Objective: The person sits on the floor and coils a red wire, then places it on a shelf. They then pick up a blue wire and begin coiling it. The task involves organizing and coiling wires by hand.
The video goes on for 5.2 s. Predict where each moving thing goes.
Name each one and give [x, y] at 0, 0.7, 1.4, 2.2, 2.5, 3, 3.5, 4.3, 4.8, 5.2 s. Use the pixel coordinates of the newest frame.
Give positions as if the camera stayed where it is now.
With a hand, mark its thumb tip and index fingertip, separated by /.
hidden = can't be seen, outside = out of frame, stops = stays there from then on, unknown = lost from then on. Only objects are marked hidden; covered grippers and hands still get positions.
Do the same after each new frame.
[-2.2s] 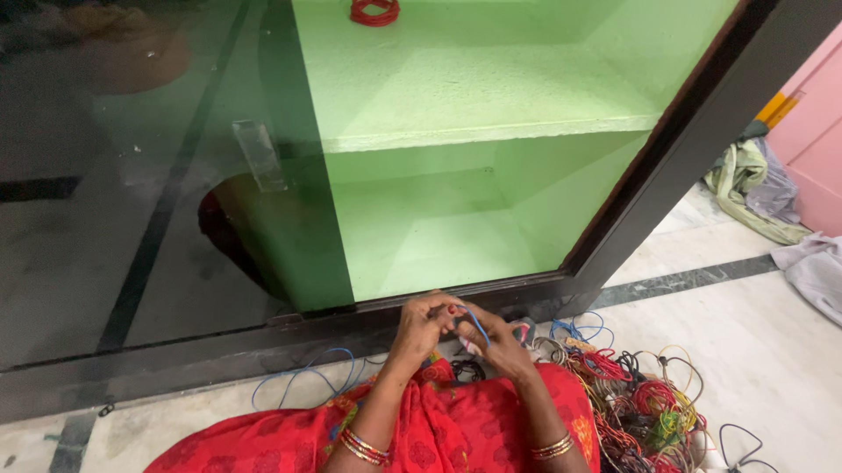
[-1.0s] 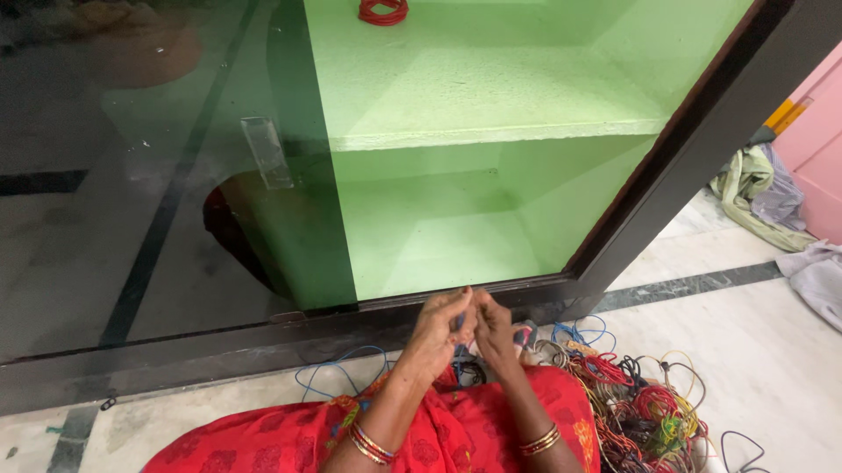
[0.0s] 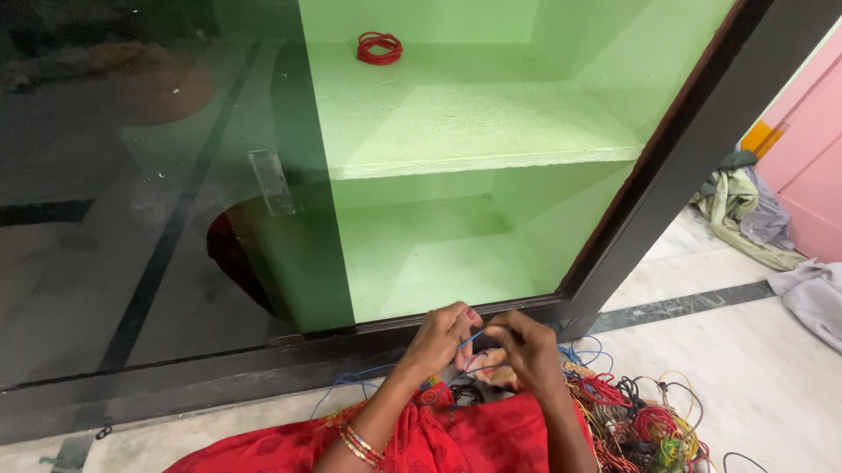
long blue wire: [470, 339] [463, 328] [438, 310] [466, 336] [436, 315] [443, 306] [475, 333] [438, 295] [474, 317] [467, 333]
left hand: [471, 311]/[477, 327] [468, 314]/[486, 304] [446, 319]/[451, 290] [468, 323]/[491, 320] [434, 295]/[445, 280] [455, 313]/[456, 292] [480, 330]/[500, 334] [441, 274]/[441, 257] [473, 308]/[488, 312] [478, 316]/[504, 326]
right hand: [491, 329]/[493, 326] [461, 333]/[455, 334] [482, 353]/[475, 354] [471, 329]/[463, 334] [445, 354]/[434, 356] [480, 346]/[476, 349] [495, 306]/[487, 311] [453, 346]/[446, 346] [501, 310]/[502, 311] [487, 308]/[483, 312]

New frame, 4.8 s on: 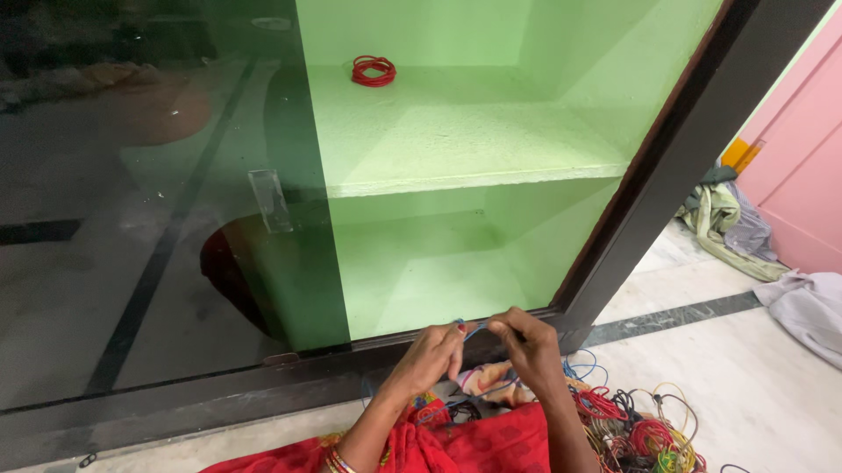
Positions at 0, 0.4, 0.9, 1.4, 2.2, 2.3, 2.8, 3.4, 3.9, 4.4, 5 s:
long blue wire: [464, 332] [458, 348] [434, 332] [420, 325] [469, 345] [465, 359] [432, 328] [421, 311] [461, 366] [436, 331] [426, 314]
left hand: [463, 323]/[478, 327] [468, 332]/[494, 340] [430, 306]/[449, 297] [410, 302]/[420, 285] [469, 335]/[466, 368] [472, 345]/[477, 368] [426, 306]/[444, 293] [433, 314]/[430, 288] [469, 350]/[472, 378] [430, 314]/[451, 302] [436, 314]/[434, 291]
right hand: [491, 325]/[492, 326] [477, 323]/[473, 328] [446, 346]/[438, 354] [435, 367]/[428, 362] [495, 332]/[493, 328] [490, 330]/[486, 327] [445, 356]/[436, 351] [474, 366]/[469, 372] [486, 341]/[482, 339] [446, 352]/[438, 362] [453, 373]/[448, 371]

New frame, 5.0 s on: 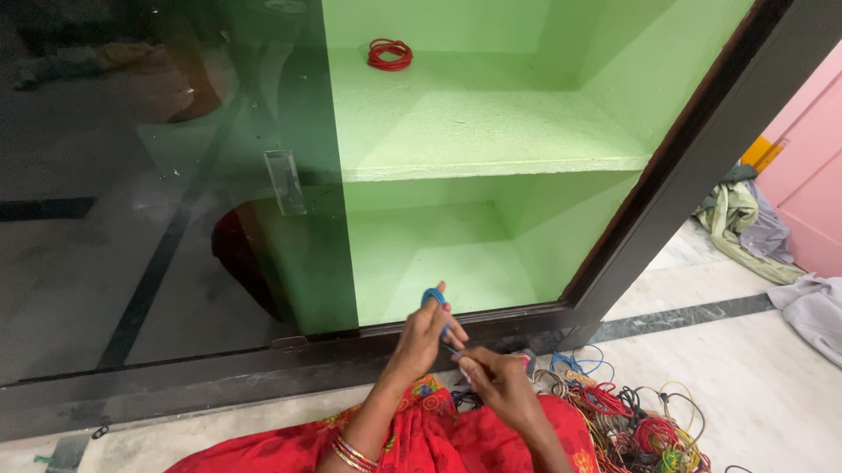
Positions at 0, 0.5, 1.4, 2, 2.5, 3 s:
long blue wire: [435, 304] [471, 358] [439, 320] [435, 312] [448, 318] [459, 357]
left hand: [447, 304]/[445, 281] [483, 336]/[480, 373] [438, 297]/[453, 288] [429, 295]/[445, 311] [467, 331]/[457, 334] [474, 340]/[445, 368]
right hand: [461, 363]/[456, 361] [497, 322]/[498, 322] [447, 355]/[439, 349] [447, 367]/[443, 357] [470, 364]/[469, 352] [471, 372]/[471, 329]

